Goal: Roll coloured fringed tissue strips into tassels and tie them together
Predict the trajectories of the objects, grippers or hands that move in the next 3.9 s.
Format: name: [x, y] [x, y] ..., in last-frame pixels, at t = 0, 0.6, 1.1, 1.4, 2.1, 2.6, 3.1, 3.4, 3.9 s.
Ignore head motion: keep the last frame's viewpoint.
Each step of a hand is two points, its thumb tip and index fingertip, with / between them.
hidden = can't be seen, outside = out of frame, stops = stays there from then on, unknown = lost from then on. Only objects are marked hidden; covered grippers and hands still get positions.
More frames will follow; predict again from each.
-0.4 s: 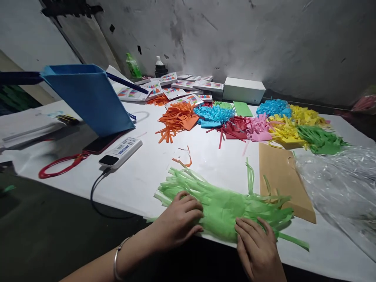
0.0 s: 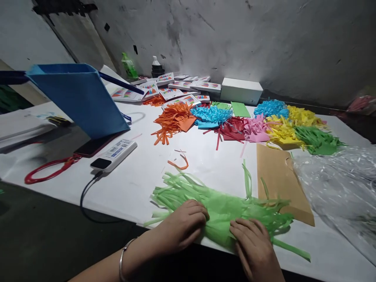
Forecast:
light green fringed tissue strip: [220, 215] [223, 205] [217, 204] [222, 206] [219, 203] [219, 211] [222, 209] [221, 209] [225, 214]
left hand: [200, 225]/[207, 230] [209, 194]/[208, 201] [195, 191]/[206, 186] [214, 211]/[214, 216] [208, 198]/[205, 200] [214, 208]/[209, 213] [208, 201]/[208, 205] [214, 206]/[213, 208] [215, 209]/[212, 212]
right hand: [239, 237]/[229, 229] [236, 207]/[234, 204] [232, 217]/[224, 214] [234, 223]/[223, 216] [231, 209]/[226, 209] [233, 217]/[225, 218] [235, 212]/[231, 212] [227, 211]/[225, 215] [244, 226]/[233, 223]

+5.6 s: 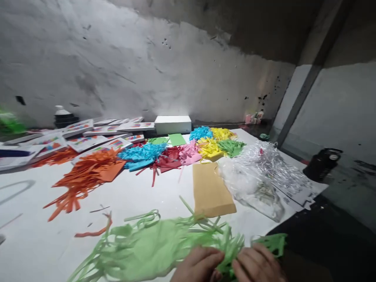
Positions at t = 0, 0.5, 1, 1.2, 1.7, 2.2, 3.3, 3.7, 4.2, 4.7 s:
light green fringed tissue strip: [229, 257] [244, 244] [256, 235] [251, 214] [249, 224] [250, 225] [226, 255] outside outside outside

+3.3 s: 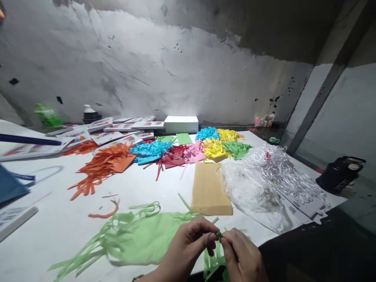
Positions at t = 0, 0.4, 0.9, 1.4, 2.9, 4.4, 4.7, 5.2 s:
light green fringed tissue strip: [216, 255] [198, 280] outside outside outside outside [47, 257] [46, 242]
light green fringed tissue strip: [150, 237] [150, 237] [150, 237] [150, 237] [150, 237] [150, 237] [142, 247] [151, 258]
left hand: [220, 235]/[218, 236] [192, 262]/[194, 271] [170, 274]/outside outside outside [112, 281]/outside [45, 220]/[55, 210] [140, 249]/[137, 224]
right hand: [225, 242]/[219, 245] [203, 266]/outside outside outside outside outside/[148, 279] [153, 264]/[148, 251] [173, 275]/[161, 267]

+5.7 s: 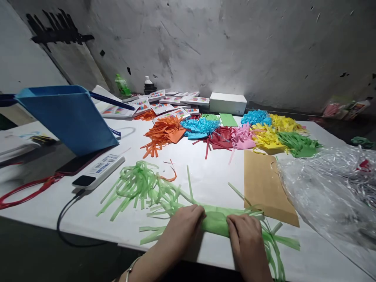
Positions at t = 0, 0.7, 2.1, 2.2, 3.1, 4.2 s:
light green fringed tissue strip: [216, 220] [215, 224] [217, 252] [218, 252] [216, 242] [218, 261]
left hand: [199, 216]/[201, 223] [209, 225]/[211, 228] [201, 241]/[201, 249] [200, 239]/[202, 245] [199, 238]/[205, 245] [204, 251]/[204, 261]
right hand: [232, 221]/[227, 223] [219, 232]/[213, 228] [238, 253]/[235, 263] [239, 253]/[232, 257] [236, 251]/[226, 248] [235, 267]/[228, 267]

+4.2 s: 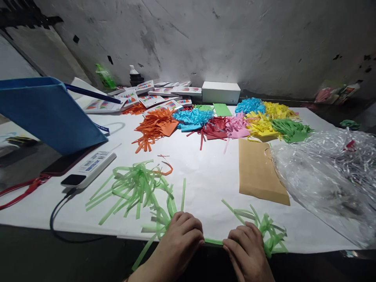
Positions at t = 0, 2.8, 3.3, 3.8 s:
light green fringed tissue strip: [214, 242] hidden hidden [248, 255]
left hand: [201, 235]/[202, 244] [314, 177]/[305, 176] [304, 228]/[288, 219] [242, 246]/[239, 248]

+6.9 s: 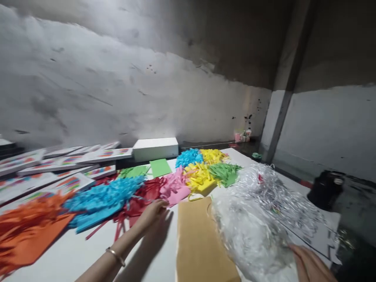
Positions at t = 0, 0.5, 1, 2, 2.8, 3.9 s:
yellow fringed tissue stack: [201, 179] [201, 179] [201, 179] [199, 176] [197, 258] outside
left hand: [167, 209]/[170, 209] [173, 203]/[173, 198] [176, 191]/[176, 188] [209, 185]/[208, 180] [188, 231]/[196, 234] [173, 273]/[186, 274]

